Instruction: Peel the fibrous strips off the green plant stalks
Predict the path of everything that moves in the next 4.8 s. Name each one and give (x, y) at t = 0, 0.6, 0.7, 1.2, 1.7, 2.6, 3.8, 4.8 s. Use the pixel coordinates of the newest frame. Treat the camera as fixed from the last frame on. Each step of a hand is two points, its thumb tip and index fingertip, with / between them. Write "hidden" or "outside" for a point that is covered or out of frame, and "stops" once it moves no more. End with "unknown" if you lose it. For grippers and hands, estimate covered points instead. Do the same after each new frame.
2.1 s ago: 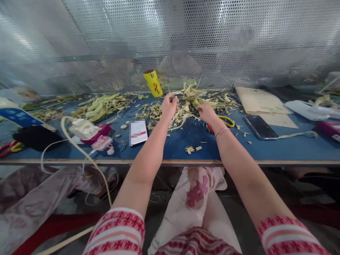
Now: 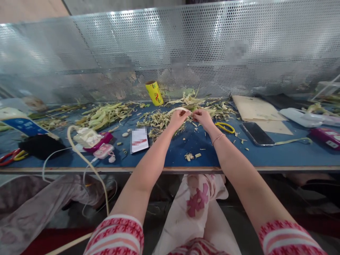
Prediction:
narrow pale husk strip: (178, 109) (174, 107) (175, 109) (176, 108) (194, 127) stops
left hand: (190, 111)/(188, 114) (178, 105)/(176, 109) (173, 105)/(172, 109) (182, 112)/(183, 108) (177, 122)/(178, 123) (172, 113)/(175, 111) (176, 115)/(179, 116) (178, 115)/(181, 116)
right hand: (188, 114)/(193, 115) (188, 115)/(191, 113) (191, 113)/(193, 112) (204, 122)/(205, 119) (210, 118)/(208, 115) (183, 123)/(184, 118) (218, 117)/(221, 115) (208, 110)/(207, 112)

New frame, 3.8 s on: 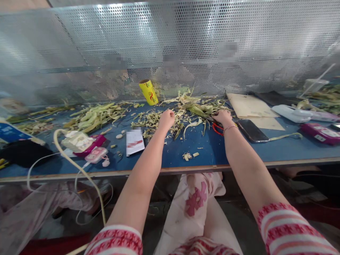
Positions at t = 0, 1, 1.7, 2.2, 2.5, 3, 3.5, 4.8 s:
green corn husk bundle: (198, 111) (196, 109) (205, 99) (195, 94) (193, 102) stops
tapered pale husk leaf: hidden hidden hidden hidden hidden (217, 110) hidden (186, 124)
left hand: (172, 115)/(175, 115) (174, 115)/(177, 116) (174, 115)/(177, 116) (177, 115)/(179, 116) (178, 115)/(181, 117) (178, 116)/(181, 117) (178, 116)/(181, 117) (186, 113)/(186, 113)
right hand: (214, 116)/(217, 113) (204, 109)/(203, 111) (208, 92)/(208, 94) (205, 89)/(203, 85) (214, 109)/(217, 107) (229, 100)/(226, 98) unknown

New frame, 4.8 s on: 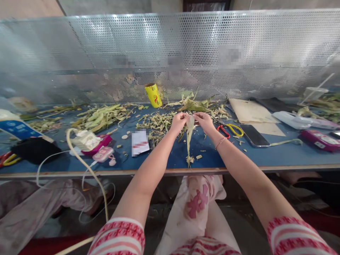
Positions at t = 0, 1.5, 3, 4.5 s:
tapered pale husk leaf: (190, 127) (189, 119) (166, 114) (193, 131)
left hand: (190, 116)/(190, 117) (184, 114)/(183, 112) (166, 112)/(165, 112) (195, 119)/(194, 119)
right hand: (190, 116)/(193, 116) (223, 112)/(222, 109) (262, 111)/(261, 109) (193, 115)/(197, 119)

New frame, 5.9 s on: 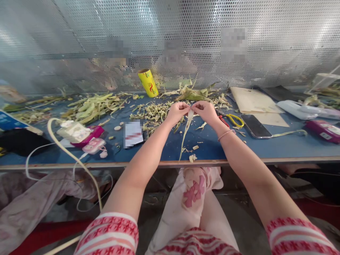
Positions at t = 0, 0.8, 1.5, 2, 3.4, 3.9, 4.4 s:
tapered pale husk leaf: (189, 122) (187, 121) (188, 121) (189, 121) (196, 122) (197, 121) (189, 114)
left hand: (191, 108)/(190, 108) (190, 110)/(188, 108) (191, 111)/(188, 109) (192, 109)/(189, 107) (194, 113)/(189, 109) (190, 112)/(190, 110) (182, 108)/(181, 106)
right hand: (191, 109)/(191, 109) (189, 106)/(192, 108) (189, 110)/(191, 110) (189, 108)/(191, 109) (191, 110)/(192, 106) (206, 104)/(205, 101) (219, 121)/(225, 113)

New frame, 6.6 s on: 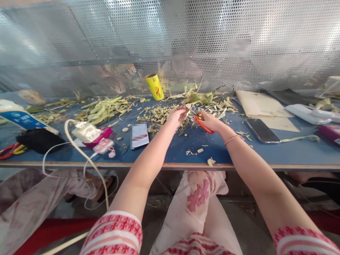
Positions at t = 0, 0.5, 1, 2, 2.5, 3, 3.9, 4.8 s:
scissors with red and yellow handles: (200, 121) (200, 120) (202, 119) (204, 118) (203, 117) (203, 116) (206, 116) (218, 123)
right hand: (191, 120)/(196, 117) (191, 120)/(196, 119) (191, 119)/(196, 119) (193, 116)/(199, 117) (192, 117)/(199, 118) (194, 114)/(201, 118) (198, 112)/(203, 120) (213, 116)/(213, 115)

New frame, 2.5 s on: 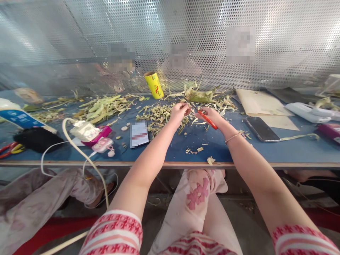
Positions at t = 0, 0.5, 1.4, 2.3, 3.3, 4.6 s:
scissors with red and yellow handles: (203, 115) (203, 114) (206, 114) (218, 122) (224, 121) (224, 121)
tapered pale husk leaf: (187, 106) (189, 105) (187, 105) (191, 107) (194, 111) (198, 111)
left hand: (188, 105)/(189, 106) (191, 105)/(190, 106) (189, 104)/(188, 105) (192, 107)/(192, 107) (197, 114)/(194, 111) (197, 114)/(197, 111)
right hand: (192, 115)/(198, 116) (194, 112)/(201, 117) (198, 111)/(203, 119) (212, 115)/(213, 114) (196, 114)/(194, 113) (198, 110)/(196, 114)

